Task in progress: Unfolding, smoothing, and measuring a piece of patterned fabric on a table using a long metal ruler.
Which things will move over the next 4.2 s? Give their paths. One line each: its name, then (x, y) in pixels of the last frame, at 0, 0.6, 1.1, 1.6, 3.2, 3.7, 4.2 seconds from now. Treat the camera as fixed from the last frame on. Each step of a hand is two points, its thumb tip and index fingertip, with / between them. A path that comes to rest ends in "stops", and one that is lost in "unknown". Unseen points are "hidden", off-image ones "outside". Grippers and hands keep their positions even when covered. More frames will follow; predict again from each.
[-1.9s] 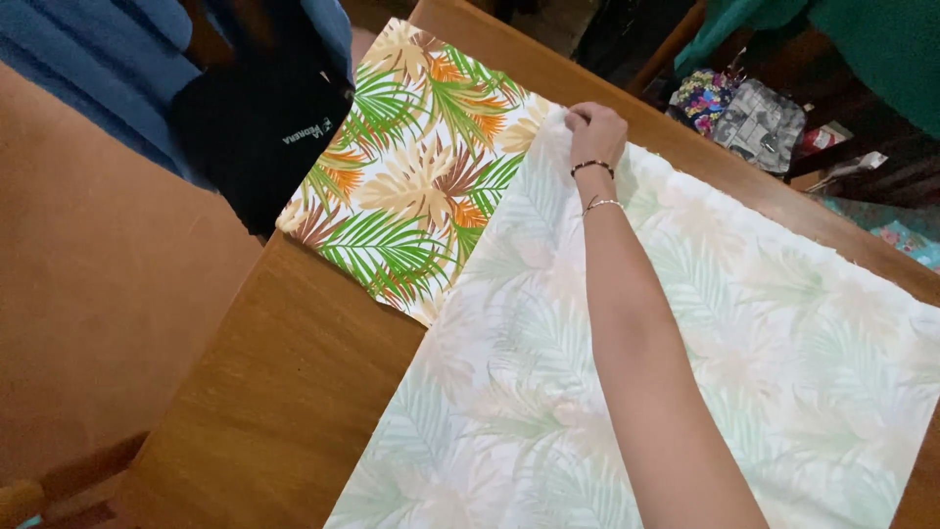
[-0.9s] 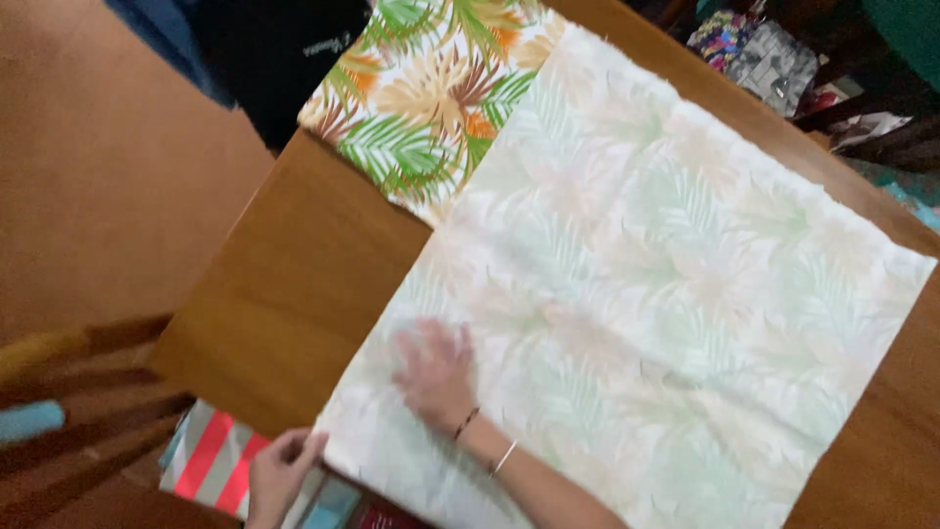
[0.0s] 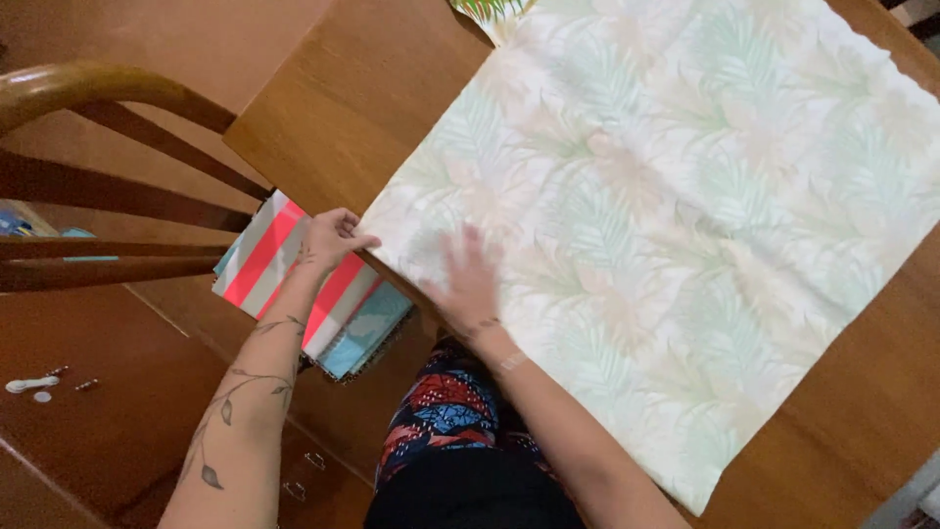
tropical leaf-print fabric: (646, 206) (648, 219) (635, 220) (655, 199) (647, 179) (654, 183) (643, 192)
right hand: (424, 284)/(444, 235) (401, 297)/(403, 258) (587, 407)/(619, 388) (688, 502)/(712, 501) (675, 473)/(686, 473) (707, 454)/(703, 458) (695, 447)/(690, 449)

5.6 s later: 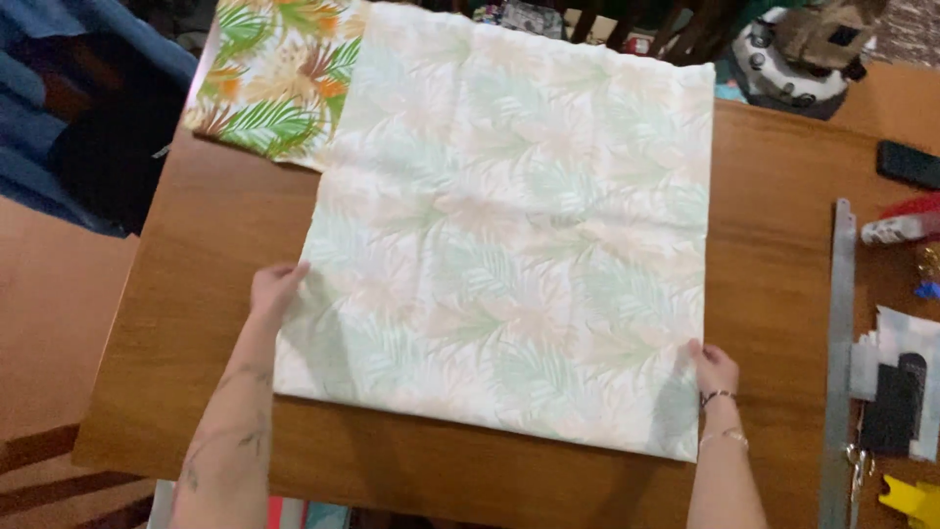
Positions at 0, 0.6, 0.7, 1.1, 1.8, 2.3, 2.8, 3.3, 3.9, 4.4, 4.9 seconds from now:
tropical leaf-print fabric: (507, 220) (506, 226) (506, 219) (505, 216) (506, 216) (502, 217) (510, 210) (508, 229) (508, 221) (493, 377) outside
left hand: (308, 262)/(301, 267) (309, 283)/(304, 283) (312, 289)/(304, 290) (291, 367)/(284, 362) (272, 373)/(274, 370) (285, 386)/(282, 366) (278, 367)/(280, 355) (270, 342)/(268, 339) (297, 343)/(291, 333) outside outside
right hand: (686, 339)/(692, 347) (676, 330)/(687, 332) (671, 337)/(685, 339) (669, 422)/(683, 412) (672, 430)/(685, 427) (680, 450)/(688, 438) (683, 443)/(695, 431) (706, 436)/(710, 424) (688, 426)/(687, 415) unknown

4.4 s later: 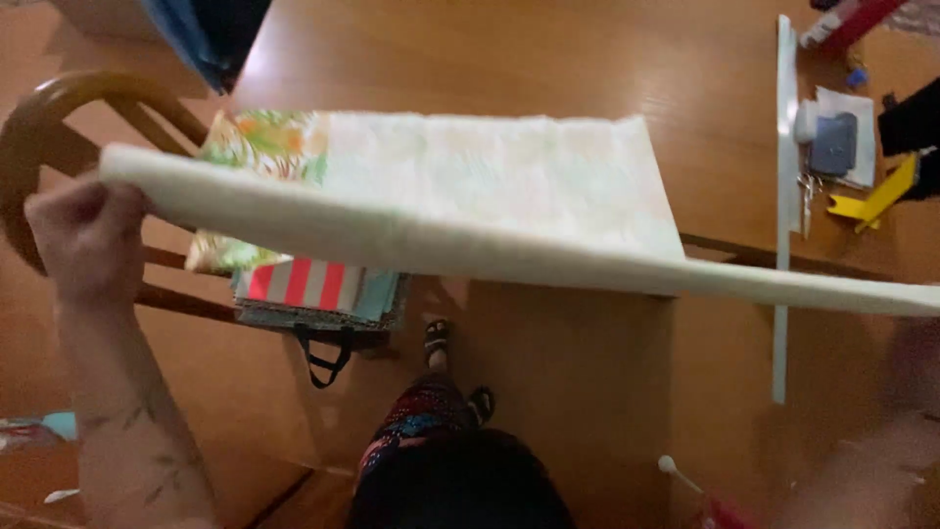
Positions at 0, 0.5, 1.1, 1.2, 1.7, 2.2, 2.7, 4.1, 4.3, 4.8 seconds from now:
tropical leaf-print fabric: (470, 198) (496, 421) (436, 358) (437, 342) (453, 236) (461, 200) (467, 215) (472, 204) (477, 202) (488, 193)
left hand: (132, 193)/(110, 229) (110, 365)/(122, 353) (107, 243)/(102, 233) (108, 218)/(107, 209) (201, 68)/(193, 66) (273, 55)/(257, 50) (280, 106)/(278, 118) (318, 72)/(316, 86) (342, 110)/(329, 122) (348, 137)/(346, 141)

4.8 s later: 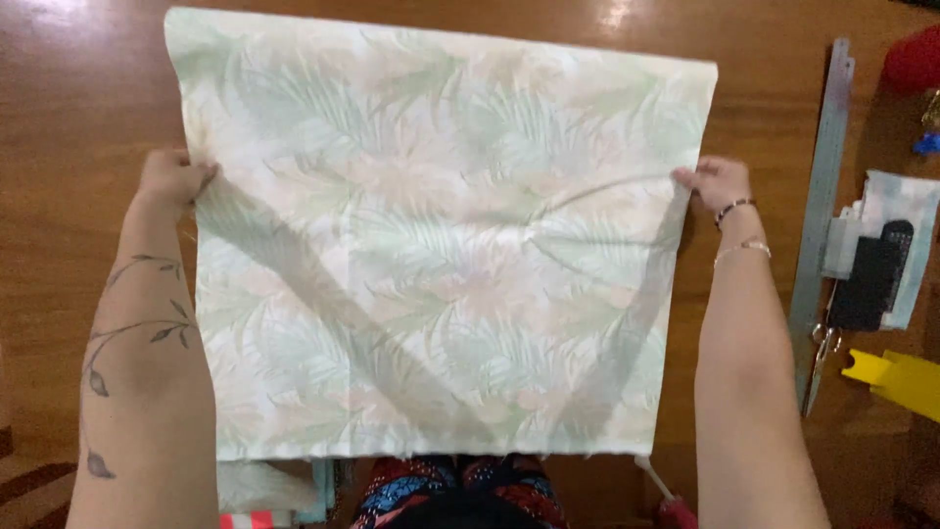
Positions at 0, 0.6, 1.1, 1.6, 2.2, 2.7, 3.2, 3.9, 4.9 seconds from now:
tropical leaf-print fabric: (441, 238) (443, 238) (460, 245) (465, 254) (434, 267) (440, 252) (419, 248) stops
left hand: (212, 165)/(211, 170) (197, 214)/(196, 207) (200, 335)/(204, 322) (173, 443)/(124, 427) (4, 428)/(12, 422) (230, 373)/(211, 373) (200, 340)/(201, 348) (194, 333)/(189, 341) (217, 337)/(201, 340)
right hand: (675, 167)/(687, 161) (670, 224)/(679, 216) (658, 334)/(676, 324) (638, 365)/(652, 357) (504, 397)/(562, 326) (604, 375)/(646, 365) (648, 399)/(647, 403) (658, 403)/(656, 403) (660, 406)/(660, 402)

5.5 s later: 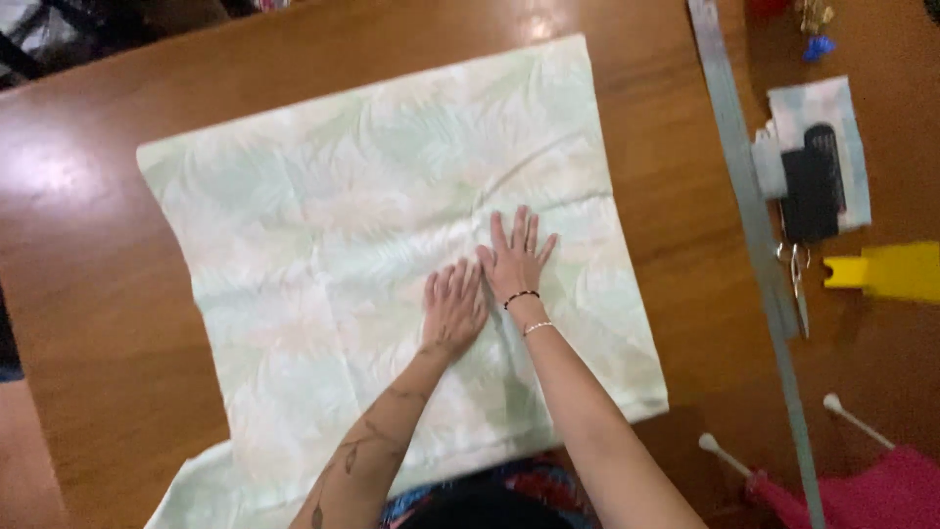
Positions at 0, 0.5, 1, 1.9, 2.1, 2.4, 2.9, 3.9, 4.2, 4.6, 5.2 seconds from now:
tropical leaf-print fabric: (404, 264) (389, 244) (395, 260) (425, 240) (414, 245) stops
long metal ruler: (758, 257) (758, 257) (758, 257) (758, 257) (758, 257) (758, 257) (758, 257) (758, 257) (738, 246) (718, 251) (609, 192)
left hand: (483, 304)/(479, 267) (482, 298)/(476, 256) (484, 256)/(477, 241) (237, 134)/(187, 118) (203, 139)/(154, 132) (199, 143)/(187, 127) (211, 146)/(193, 125) (539, 386)/(554, 356) (595, 384)/(605, 352) (718, 406)/(707, 389) (731, 359)/(725, 340)
right hand: (478, 245)/(494, 213) (483, 77)/(516, 37) (504, 59)/(535, 27) (502, 60)/(521, 28) (499, 61)/(520, 28) (500, 60)/(522, 30) (525, 71)/(529, 39) (681, 333)/(678, 320) (755, 359)/(779, 350) (766, 379)/(781, 373) (715, 421)/(733, 399)

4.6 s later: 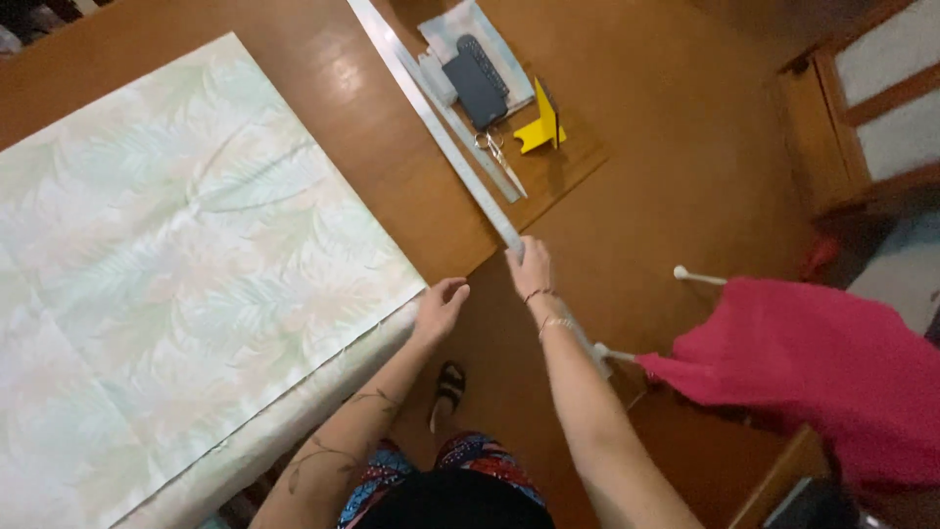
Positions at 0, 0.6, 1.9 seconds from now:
long metal ruler: (473, 179) (302, 166) outside
left hand: (466, 287)/(462, 280) (383, 225)/(374, 212) (45, 228)/(45, 233)
right hand: (505, 252)/(517, 243) (415, 286)/(423, 262) (225, 140)/(226, 122)

